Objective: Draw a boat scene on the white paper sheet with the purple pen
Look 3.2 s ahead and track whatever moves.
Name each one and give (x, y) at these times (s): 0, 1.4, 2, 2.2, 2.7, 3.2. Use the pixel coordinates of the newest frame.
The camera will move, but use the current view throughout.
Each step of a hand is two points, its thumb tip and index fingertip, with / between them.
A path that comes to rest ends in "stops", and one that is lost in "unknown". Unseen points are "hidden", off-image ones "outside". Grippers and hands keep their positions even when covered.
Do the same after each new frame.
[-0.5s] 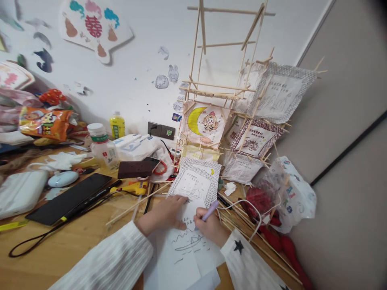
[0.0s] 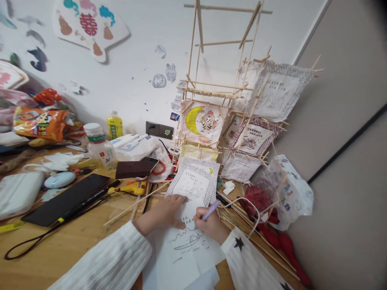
purple pen: (210, 211) (212, 208) (228, 203) (225, 209) (233, 206) (240, 203)
white paper sheet with boat drawing: (187, 239) (187, 239) (184, 231) (183, 229) (196, 207) (204, 197)
left hand: (181, 227)/(186, 200) (181, 227)/(186, 200) (175, 210)/(185, 200) (178, 201)/(182, 200) (182, 184)/(181, 183) (187, 185)/(183, 192)
right hand: (196, 219)/(202, 223) (201, 217)/(207, 221) (212, 196)/(208, 202) (211, 195)/(209, 197) (217, 194)/(216, 190) (226, 190)/(225, 187)

